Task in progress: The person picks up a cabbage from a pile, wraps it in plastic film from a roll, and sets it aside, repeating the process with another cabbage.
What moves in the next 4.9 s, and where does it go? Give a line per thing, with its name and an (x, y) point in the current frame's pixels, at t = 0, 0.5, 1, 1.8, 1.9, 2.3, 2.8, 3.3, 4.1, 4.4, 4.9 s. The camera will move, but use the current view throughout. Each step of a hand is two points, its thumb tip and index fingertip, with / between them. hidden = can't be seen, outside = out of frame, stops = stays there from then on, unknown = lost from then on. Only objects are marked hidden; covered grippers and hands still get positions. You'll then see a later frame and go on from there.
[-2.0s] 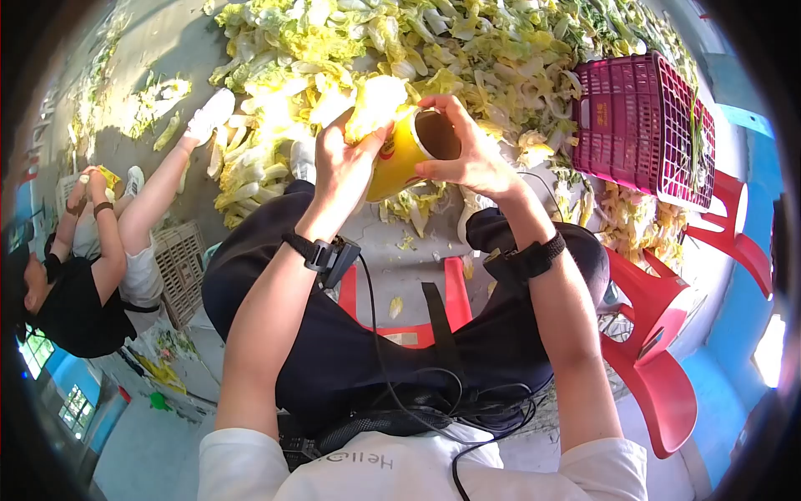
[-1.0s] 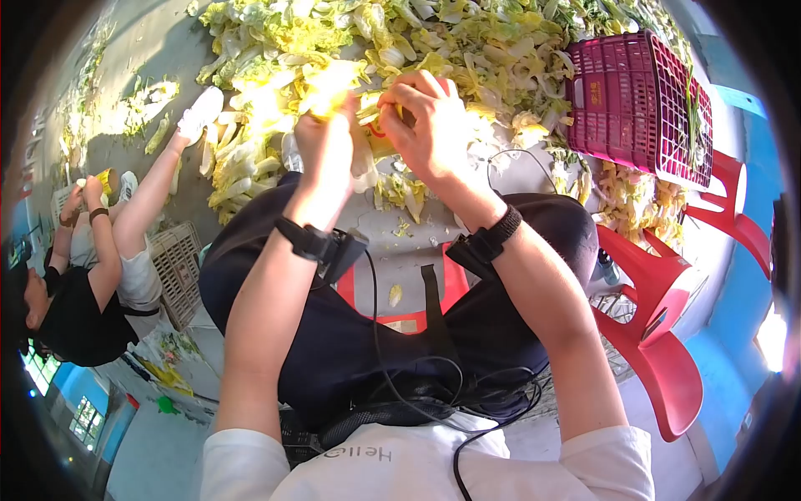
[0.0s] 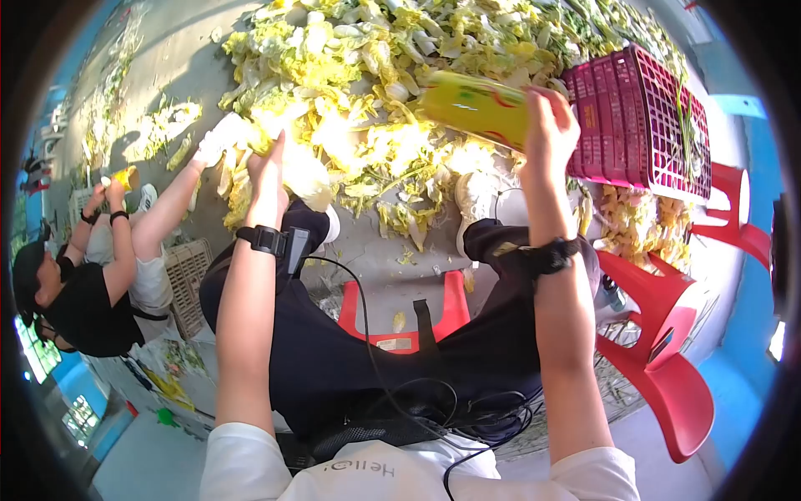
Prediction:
yellow plastic film roll: (478, 110) (444, 107) (431, 118) (598, 121) (656, 134) (678, 163) (686, 159) stops
small yellow cabbage heart: (288, 140) (342, 135) (325, 66) hidden hidden hidden hidden hidden hidden hidden hidden
left hand: (285, 132)/(280, 130) (352, 141)/(358, 145) (276, 87)/(295, 108) (341, 91)/(351, 88) (343, 92)/(351, 87) (361, 98)/(366, 94) (352, 96)/(353, 90) (299, 118)/(301, 108) (304, 131)/(305, 123) (391, 130)/(397, 124) (455, 226)/(455, 211)
right hand: (535, 95)/(529, 89) (489, 91)/(497, 79) (478, 99)/(484, 89) (653, 119)/(663, 112) (701, 137)/(706, 134) (701, 149)/(705, 151) (719, 150)/(728, 143) (657, 243)/(667, 209) (461, 214)/(469, 200) (491, 144)/(484, 137) (499, 148)/(490, 139)

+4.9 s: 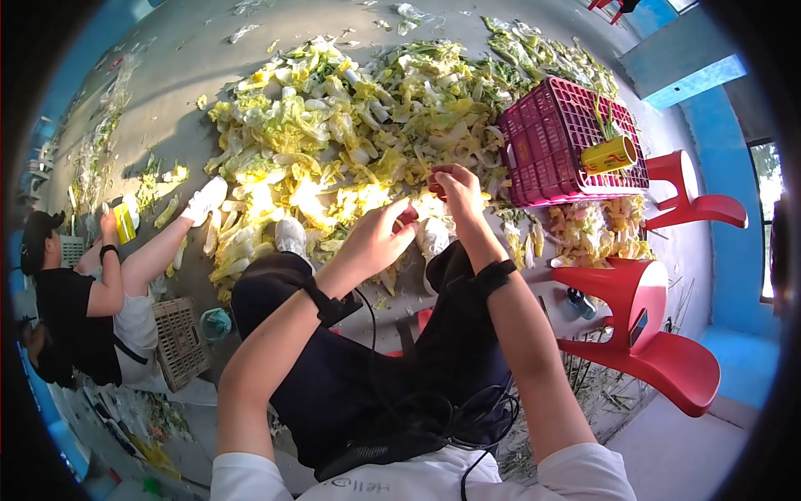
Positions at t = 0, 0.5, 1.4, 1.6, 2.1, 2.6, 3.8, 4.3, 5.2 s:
leafy pale napa cabbage: hidden hidden (391, 148) (391, 117) (383, 123) (347, 105) (333, 118) (336, 111) (330, 128)
left hand: (413, 226)/(411, 218) (426, 185)/(427, 181) (353, 136)/(353, 134) (344, 130)/(344, 126) (361, 127)/(359, 126) (338, 110)/(338, 108) (334, 115)/(327, 113) (344, 123)/(330, 117) (326, 120)/(306, 126)
right hand: (438, 174)/(432, 170) (431, 175)/(428, 174) (390, 164)/(394, 164) (393, 126)/(396, 128) (398, 120)/(382, 116) (372, 118)/(365, 106) (347, 132)/(350, 122) (354, 125)/(360, 119) (409, 92)/(413, 83)

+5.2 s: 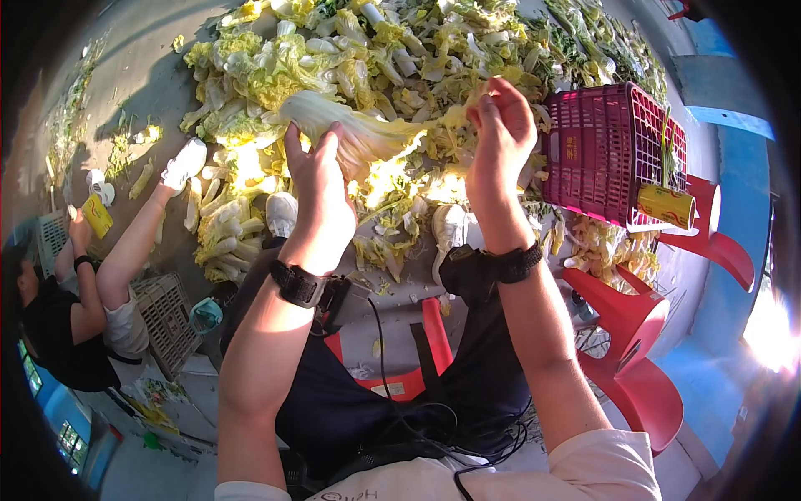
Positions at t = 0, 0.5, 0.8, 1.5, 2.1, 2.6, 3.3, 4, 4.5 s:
leafy pale napa cabbage: (344, 130) (356, 128) (374, 141) (379, 145) (381, 140) (386, 150) (358, 151) (400, 128) (399, 129)
left hand: (339, 124)/(304, 118) (349, 120)/(313, 113) (364, 128)/(329, 116) (360, 135)/(346, 116) (361, 127)/(351, 115) (371, 120)/(371, 112) (334, 126)/(340, 115) (355, 119)/(366, 109) (391, 131)/(374, 110)
right hand: (486, 94)/(494, 79) (393, 146)/(384, 130) (398, 136)/(395, 119) (394, 139)/(400, 137) (385, 140)/(397, 126) (388, 133)/(396, 120) (455, 89)/(480, 65) (411, 129)/(412, 108) (432, 105)/(424, 108)

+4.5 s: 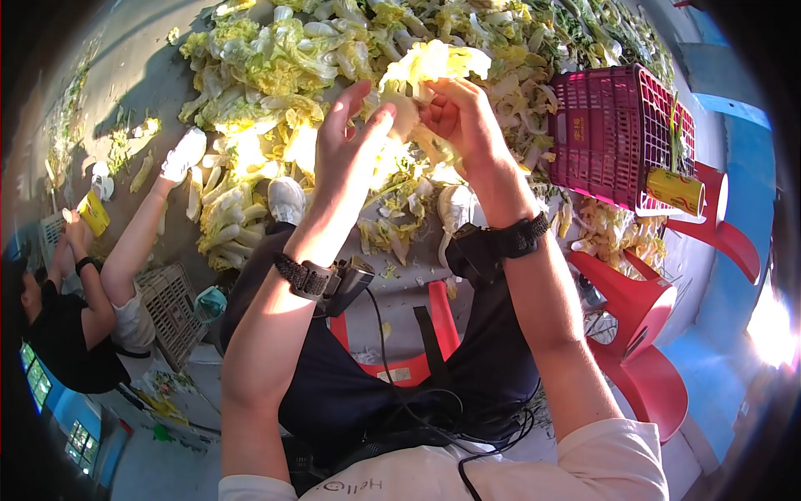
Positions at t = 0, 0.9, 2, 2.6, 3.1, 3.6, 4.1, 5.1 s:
leafy pale napa cabbage: (400, 105) (390, 122) (378, 139) (340, 129) (363, 108) (384, 134) (395, 119) (404, 127)
left hand: (392, 107)/(374, 87) (380, 119)/(377, 105) (356, 100)/(367, 111) (312, 109)/(329, 110) (340, 104)/(333, 103) (315, 122)/(307, 120) (388, 116)/(386, 116) (394, 125)/(400, 124)
right hand: (435, 80)/(427, 84) (487, 59)/(483, 53) (386, 115)/(400, 115) (465, 63)/(466, 57) (385, 96)/(384, 102) (395, 115)/(396, 118) (389, 113)/(389, 108) (398, 97)/(388, 105)

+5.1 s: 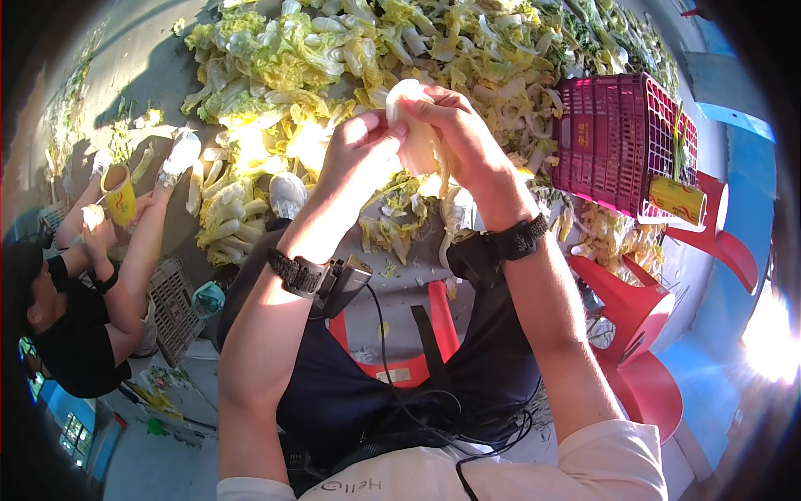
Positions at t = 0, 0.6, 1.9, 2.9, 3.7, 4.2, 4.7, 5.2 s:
leafy pale napa cabbage: (417, 128) (443, 99) (362, 134) (440, 90) (412, 105) (428, 86) (416, 89) (377, 103)
left hand: (406, 126)/(412, 124) (406, 150)/(410, 152) (345, 107)/(355, 110) (336, 111)/(335, 94) (400, 121)/(397, 121) (403, 122)/(400, 131) (392, 117)/(379, 103) (374, 111)/(377, 117)
right hand: (412, 97)/(401, 104) (446, 82)/(435, 81) (370, 146)/(367, 149) (446, 96)/(440, 76) (412, 104)/(424, 88) (441, 87)/(453, 83) (436, 75)/(432, 67) (394, 101)/(394, 109)

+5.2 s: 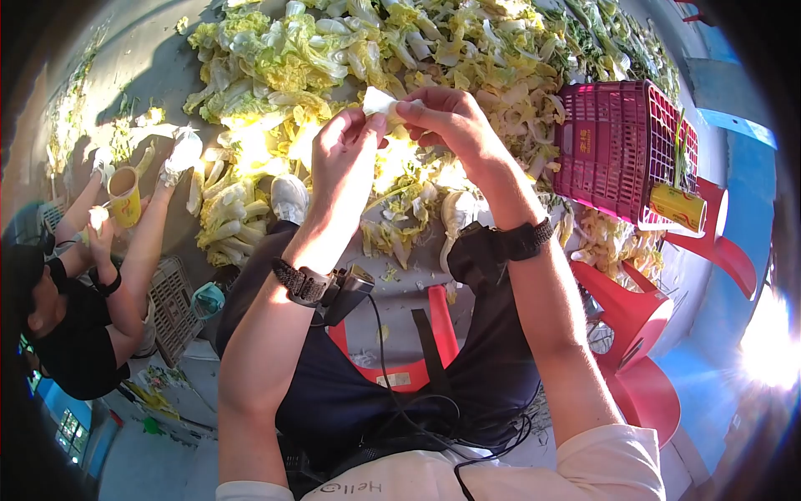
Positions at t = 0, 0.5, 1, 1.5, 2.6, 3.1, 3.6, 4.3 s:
leafy pale napa cabbage: (384, 108) (396, 119) (386, 117) (407, 121) (379, 109) (399, 125) hidden hidden
left hand: (381, 116)/(383, 122) (391, 120)/(389, 126) (378, 128)/(368, 110) (398, 122)/(402, 120) (382, 121)/(382, 116) (407, 124)/(399, 113) (404, 119)/(397, 111) (307, 112)/(306, 106)
right hand: (401, 106)/(400, 114) (418, 103)/(438, 124) (412, 109)/(419, 132) (406, 120)/(414, 130) (468, 73)/(462, 70) (413, 112)/(410, 118) (489, 70)/(489, 59) (448, 96)/(441, 87)

